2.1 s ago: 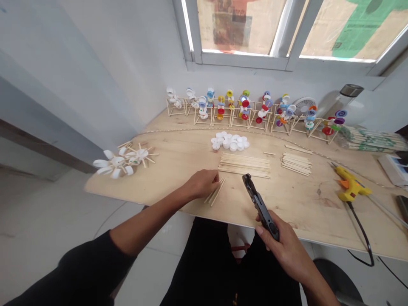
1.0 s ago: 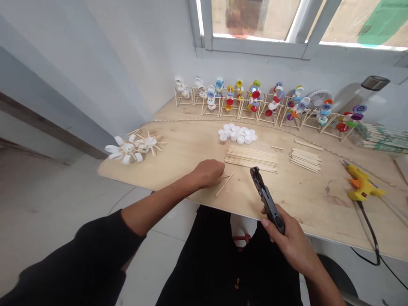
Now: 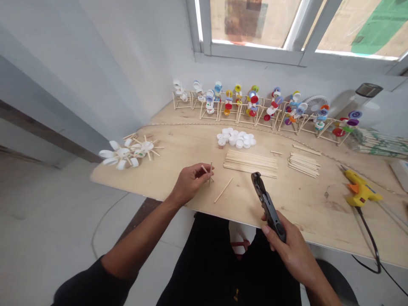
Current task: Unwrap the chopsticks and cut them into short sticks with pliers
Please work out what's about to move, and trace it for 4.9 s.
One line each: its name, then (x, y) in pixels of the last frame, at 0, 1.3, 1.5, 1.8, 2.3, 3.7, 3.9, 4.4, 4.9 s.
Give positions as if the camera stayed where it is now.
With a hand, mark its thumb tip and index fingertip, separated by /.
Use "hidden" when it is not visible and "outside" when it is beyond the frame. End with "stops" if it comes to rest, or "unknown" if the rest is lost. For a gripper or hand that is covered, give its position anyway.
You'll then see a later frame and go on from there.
black cutting pliers: (268, 207) (269, 207) (267, 208) (267, 207) (338, 226) (313, 217) (312, 216) (353, 238) (339, 226)
small bunch of short sticks: (208, 172) (207, 168) (206, 168) (209, 169) (300, 158) hidden hidden hidden hidden
short wooden stick: hidden hidden hidden hidden hidden (221, 185) (236, 174) hidden hidden
left hand: (212, 174)/(213, 171) (210, 174)/(209, 176) (210, 175)/(210, 178) (214, 174)/(212, 178) (287, 166)/(289, 168) (221, 185)/(223, 186) (234, 178)/(235, 180) (303, 174)/(303, 175) (276, 175)/(274, 176)
right hand: (263, 224)/(261, 222) (262, 225)/(261, 222) (262, 226)/(261, 222) (265, 226)/(261, 224) (323, 234)/(307, 226) (296, 228)/(287, 223) (294, 229)/(287, 223) (333, 245)/(319, 238) (321, 235)/(306, 228)

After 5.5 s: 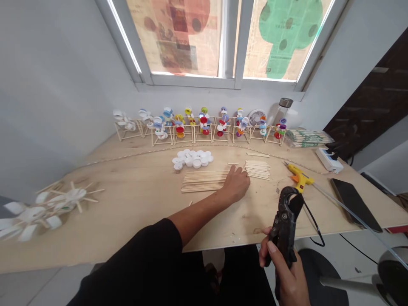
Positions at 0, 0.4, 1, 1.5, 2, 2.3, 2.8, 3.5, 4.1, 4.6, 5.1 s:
black cutting pliers: (286, 226) (290, 224) (283, 200) (261, 188) (259, 192) (258, 191) (251, 196) (257, 197) (261, 197) (261, 195) (246, 191)
short wooden stick: (191, 204) (191, 204) (192, 210) (193, 202) (190, 207) (174, 215) (171, 218) (190, 193) (199, 201) (194, 210) (181, 200)
long wooden chopstick: hidden hidden hidden hidden hidden hidden hidden hidden (215, 198) (212, 201) (190, 202)
left hand: (244, 181)/(244, 184) (228, 195)/(228, 197) (188, 216)/(187, 220) (188, 212)/(188, 215) (186, 216)/(187, 219) (180, 222)/(183, 226) (179, 223)/(180, 229) (188, 196)/(192, 196) (193, 197)/(193, 202) (188, 212)/(189, 217) (193, 206)/(193, 203)
right hand: (271, 241)/(266, 236) (275, 239)/(269, 239) (275, 215)/(267, 212) (256, 202)/(250, 203) (252, 207)/(249, 207) (254, 201)/(248, 204) (241, 205)/(242, 202) (248, 206)/(246, 203) (254, 210)/(248, 207) (253, 209)/(249, 206) (236, 209)/(234, 203)

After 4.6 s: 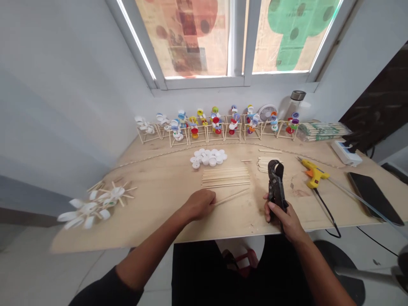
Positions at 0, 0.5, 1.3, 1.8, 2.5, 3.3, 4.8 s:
black cutting pliers: (276, 190) (263, 188) (246, 191) (245, 189) (252, 188) (257, 206) (250, 220)
short wooden stick: (217, 204) (209, 196) (211, 201) (220, 221) (231, 230) (211, 197) (209, 232)
long wooden chopstick: (230, 196) (213, 197) (206, 190) (215, 198) (232, 206) (206, 179) (219, 205)
left hand: (210, 205)/(211, 210) (215, 201)/(214, 198) (214, 205)/(214, 209) (228, 223)/(228, 227) (240, 233)/(239, 238) (216, 202)/(215, 206) (215, 236)/(210, 239)
right hand: (269, 203)/(265, 200) (254, 203)/(251, 198) (239, 211)/(238, 205) (234, 210)/(235, 201) (240, 209)/(241, 200) (249, 227)/(248, 219) (248, 243)/(246, 236)

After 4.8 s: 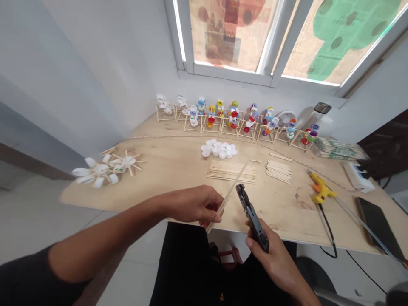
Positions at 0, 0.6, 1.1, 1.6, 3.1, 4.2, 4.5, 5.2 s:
black cutting pliers: (252, 218) (252, 219) (251, 218) (251, 217) (249, 217) (248, 207) (245, 207) (242, 206)
short wooden stick: (215, 218) (225, 208) (226, 204) (225, 203) (222, 200) (224, 214) (239, 209) (235, 208)
long wooden chopstick: (228, 195) (244, 198) (244, 197) (243, 196) (241, 196) (246, 187) (246, 186) (241, 187)
left hand: (221, 223)/(215, 225) (222, 215)/(219, 215) (221, 209)/(219, 208) (221, 206)/(219, 206) (218, 204)/(215, 203) (227, 190)/(232, 182) (229, 191)/(237, 184) (233, 188)/(234, 184)
right hand: (248, 239)/(245, 232) (248, 243)/(246, 238) (248, 238)/(244, 227) (246, 236)/(244, 230) (242, 234)/(241, 231) (244, 222)/(243, 226) (242, 220)/(243, 224) (240, 220)/(242, 221)

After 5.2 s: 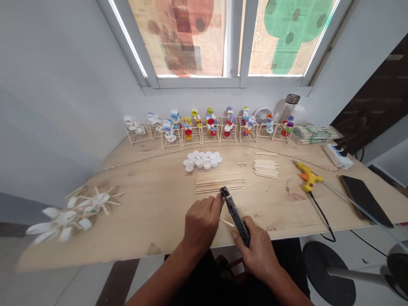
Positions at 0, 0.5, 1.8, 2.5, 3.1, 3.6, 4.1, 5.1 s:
black cutting pliers: (235, 216) (237, 225) (233, 221) (230, 221) (229, 223) (227, 219) (226, 218) (231, 208)
short wooden stick: (226, 222) (224, 230) (216, 223) (215, 227) (197, 210) (205, 212) (206, 209) (207, 216)
long wooden chopstick: (230, 196) (232, 203) (226, 203) (222, 203) (222, 205) (220, 203) (219, 200) (200, 261)
left hand: (221, 202)/(221, 196) (217, 211)/(222, 209) (217, 212)/(220, 217) (213, 211)/(216, 208) (213, 211)/(217, 224) (215, 210)/(218, 219) (213, 207)/(218, 215) (207, 209)/(208, 210)
right hand: (235, 232)/(238, 231) (239, 247)/(238, 237) (235, 239)/(235, 234) (233, 239)/(235, 239) (233, 242)/(234, 237) (232, 238)/(233, 232) (232, 234)/(234, 233) (236, 224)/(239, 223)

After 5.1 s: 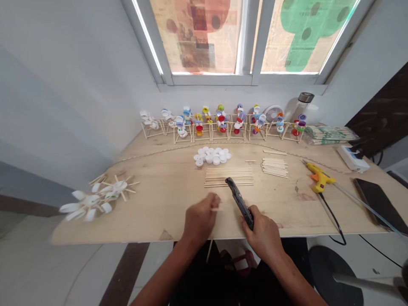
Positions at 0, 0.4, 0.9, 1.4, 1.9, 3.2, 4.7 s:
black cutting pliers: (240, 203) (243, 202) (257, 199) (259, 200) (263, 200) (317, 217) (293, 213)
short wooden stick: (216, 209) (228, 232) (227, 194) (228, 195) (217, 193) hidden (230, 191)
long wooden chopstick: hidden hidden (232, 186) (234, 188) (225, 183) hidden (232, 175)
left hand: (217, 202)/(218, 203) (223, 220)/(221, 225) (218, 190)/(220, 192) (216, 190)/(219, 192) (214, 197)/(214, 198) (276, 182)/(276, 182) (236, 189)/(237, 182)
right hand: (244, 220)/(247, 218) (245, 219)/(247, 218) (252, 215)/(252, 217) (253, 216)/(253, 217) (255, 216)/(254, 215) (303, 227)/(296, 224) (280, 226)/(275, 222)

